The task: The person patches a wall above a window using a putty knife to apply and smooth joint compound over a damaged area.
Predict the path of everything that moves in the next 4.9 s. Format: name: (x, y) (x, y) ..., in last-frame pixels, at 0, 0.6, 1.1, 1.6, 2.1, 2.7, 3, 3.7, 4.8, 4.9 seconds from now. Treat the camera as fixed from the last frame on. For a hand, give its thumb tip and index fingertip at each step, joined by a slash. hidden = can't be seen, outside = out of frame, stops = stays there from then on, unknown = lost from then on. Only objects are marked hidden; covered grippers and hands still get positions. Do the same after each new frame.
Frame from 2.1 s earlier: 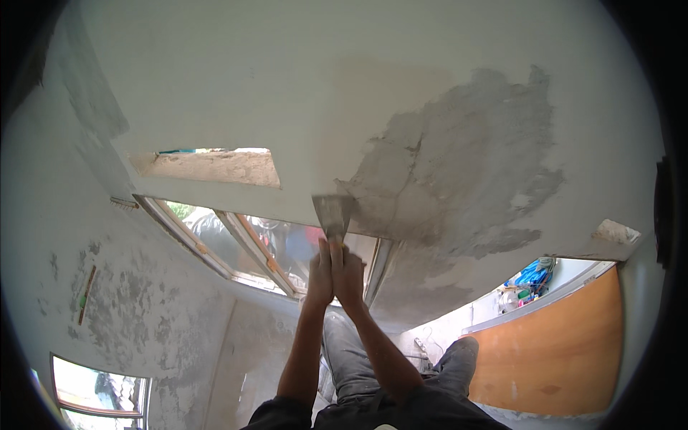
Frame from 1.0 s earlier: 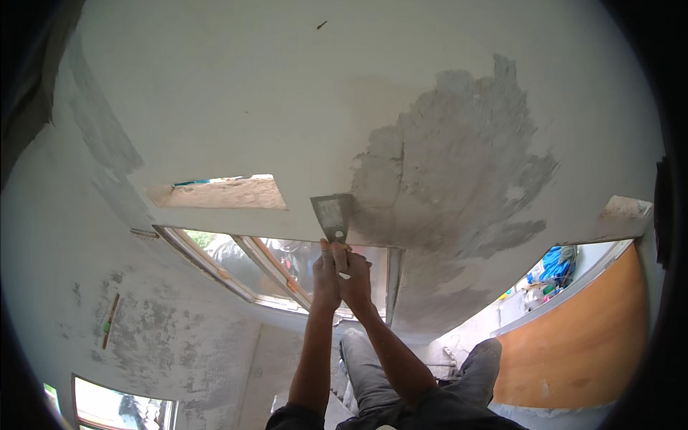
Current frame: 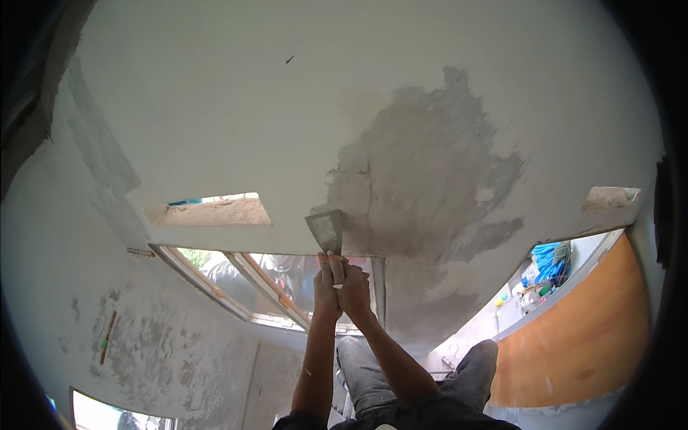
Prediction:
wide metal putty knife: (330, 241) (320, 215) (324, 210) (328, 238) (321, 239) (309, 193) (313, 216) (312, 229) (319, 227) (321, 201)
left hand: (324, 255)/(342, 257) (311, 239)/(338, 240) (314, 233)/(338, 234) (315, 252)/(336, 254) (310, 252)/(334, 257) (328, 232)/(320, 216) (305, 237)/(321, 235) (314, 247)/(327, 247) (334, 256)/(318, 239) (323, 232)/(319, 224)
right hand: (330, 256)/(330, 258) (327, 242)/(329, 247) (326, 238)/(326, 239) (325, 257)/(329, 256) (320, 261)/(324, 262) (315, 228)/(319, 230) (316, 240)/(318, 247) (315, 247)/(318, 254) (320, 247)/(323, 253) (320, 233)/(324, 237)

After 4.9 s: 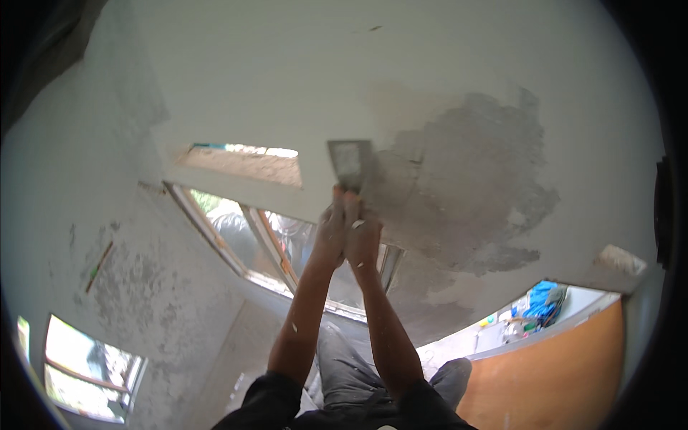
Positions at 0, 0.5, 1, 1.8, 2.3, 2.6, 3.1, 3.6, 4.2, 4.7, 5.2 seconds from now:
wide metal putty knife: (350, 176) (373, 165) (371, 197) (372, 176) (377, 199) (374, 159) (376, 168) (374, 190) (365, 186) (357, 156) (363, 143)
left hand: (346, 209)/(342, 199) (358, 191)/(380, 204) (358, 214)/(379, 225) (354, 196)/(377, 214) (365, 220)/(375, 217) (370, 214)/(365, 200) (367, 206)/(367, 195) (359, 205)/(382, 218) (352, 203)/(376, 213) (361, 191)/(366, 188) (380, 202)/(364, 172)
right hand: (341, 208)/(343, 213) (365, 198)/(364, 211) (364, 219)/(364, 230) (367, 202)/(362, 218) (373, 217)/(367, 229) (371, 185)/(365, 199) (372, 190)/(363, 206) (372, 208)/(362, 223) (370, 203)/(360, 215) (367, 185)/(358, 201) (366, 173)/(356, 186)

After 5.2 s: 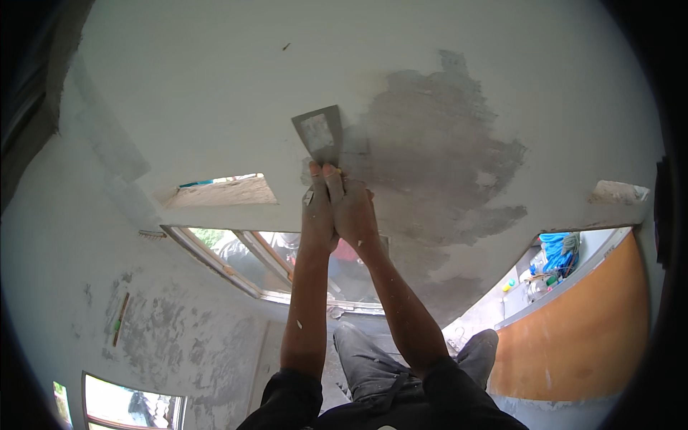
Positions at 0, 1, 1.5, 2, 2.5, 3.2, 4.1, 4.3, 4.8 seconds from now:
wide metal putty knife: (323, 146) (374, 279) (360, 214) (381, 248) (408, 243) (413, 235) (417, 236) (413, 236) (413, 230)
left hand: (351, 197)/(331, 172) (366, 291)/(382, 292) (363, 238)/(373, 236) (377, 264)/(396, 269) (407, 259)/(431, 260) (413, 250)/(446, 243) (418, 252)/(449, 244) (415, 250)/(449, 245) (415, 246)/(448, 241)
right hand: (331, 173)/(329, 187) (375, 291)/(370, 300) (365, 241)/(369, 242) (381, 266)/(386, 276) (412, 258)/(417, 265) (423, 247)/(438, 247) (426, 248)/(439, 249) (425, 247)/(431, 248) (422, 243)/(432, 245)

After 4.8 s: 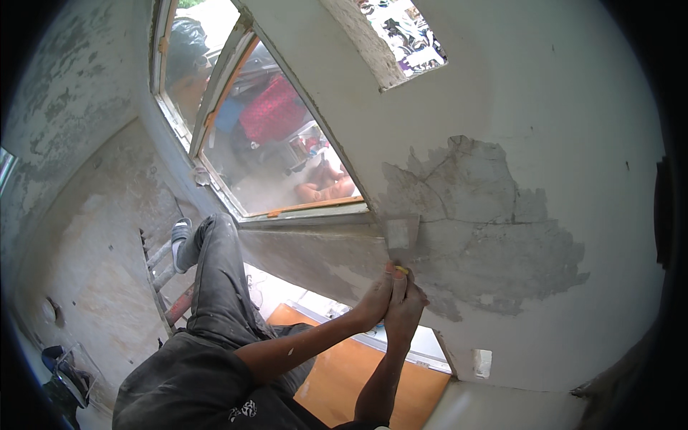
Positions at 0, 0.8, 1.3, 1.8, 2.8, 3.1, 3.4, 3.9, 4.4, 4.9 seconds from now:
wide metal putty knife: (401, 248) (400, 232) (390, 217) (405, 230) (391, 204) (407, 213) (401, 208) (392, 217) (381, 211) (391, 208)
left hand: (392, 264)/(415, 289) (394, 248)/(414, 275) (385, 242)/(420, 266) (406, 254)/(427, 270) (389, 231)/(414, 246) (391, 229)/(416, 253) (385, 226)/(410, 253) (378, 229)/(405, 255) (372, 230)/(402, 255) (379, 224)/(411, 249)
right hand: (401, 271)/(395, 271) (400, 253)/(396, 252) (400, 249)/(399, 251) (409, 251)/(408, 253) (397, 238)/(400, 242) (404, 245)/(404, 242) (398, 240)/(395, 238) (394, 244)/(391, 241) (390, 241)/(387, 242) (397, 238)/(396, 239)

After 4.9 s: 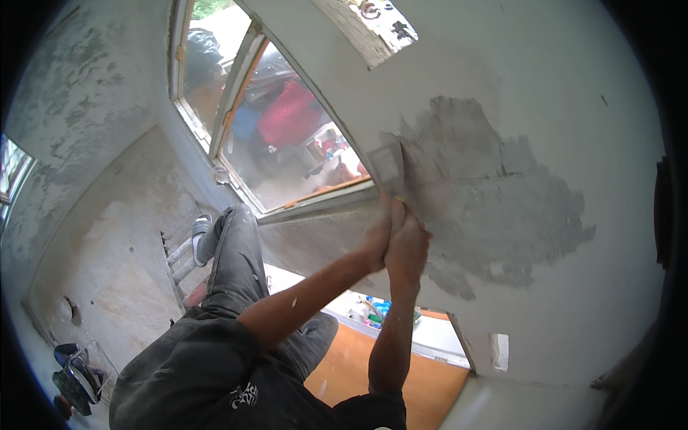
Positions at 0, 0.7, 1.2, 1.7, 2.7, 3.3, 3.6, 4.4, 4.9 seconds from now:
wide metal putty knife: (391, 178) (406, 173) (392, 172) (398, 174) (345, 179) (363, 203) (344, 204) (387, 187) (382, 177)
left hand: (381, 194)/(414, 218) (398, 192)/(432, 208) (386, 189)/(423, 210) (391, 187)/(421, 205) (337, 190)/(364, 207) (370, 244)/(365, 224) (363, 241)/(357, 223) (376, 190)/(389, 226) (376, 184)/(386, 223)
right hand: (398, 204)/(399, 210) (417, 202)/(421, 218) (407, 197)/(411, 205) (402, 199)/(405, 207) (349, 203)/(348, 209) (359, 237)/(354, 232) (348, 237)/(368, 225) (388, 230)/(404, 218) (388, 220)/(404, 205)

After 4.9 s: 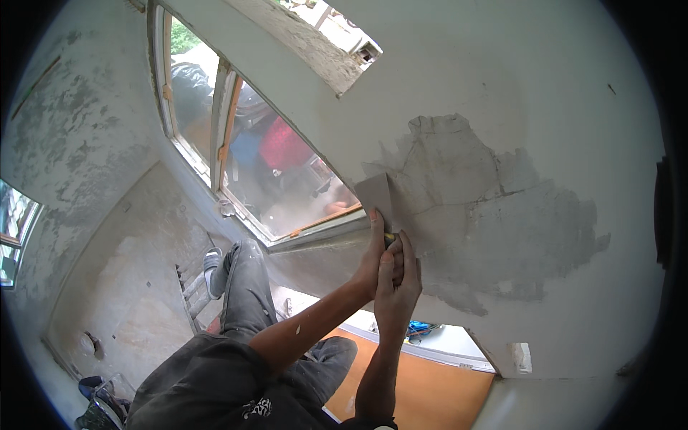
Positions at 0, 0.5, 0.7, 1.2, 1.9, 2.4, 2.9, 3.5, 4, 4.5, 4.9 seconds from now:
wide metal putty knife: (380, 209) (382, 206) (385, 209) (371, 195) (379, 202) (366, 192) (364, 190) (363, 180) (368, 193) (385, 199) (378, 187)
left hand: (375, 215)/(388, 256) (373, 207)/(386, 248) (374, 210)/(388, 249) (365, 202)/(382, 238) (364, 204)/(387, 232) (368, 203)/(388, 228) (358, 192)/(382, 224) (366, 198)/(374, 201) (368, 201)/(393, 233) (382, 212)/(406, 224) (370, 192)/(393, 229)
right hand: (389, 255)/(406, 236) (387, 249)/(399, 232) (386, 252)/(398, 235) (380, 242)/(394, 224) (380, 240)/(394, 222) (376, 236)/(389, 219) (369, 234)/(382, 216) (369, 220)/(382, 204) (381, 237)/(392, 221) (384, 243)/(397, 226) (379, 228)/(392, 211)

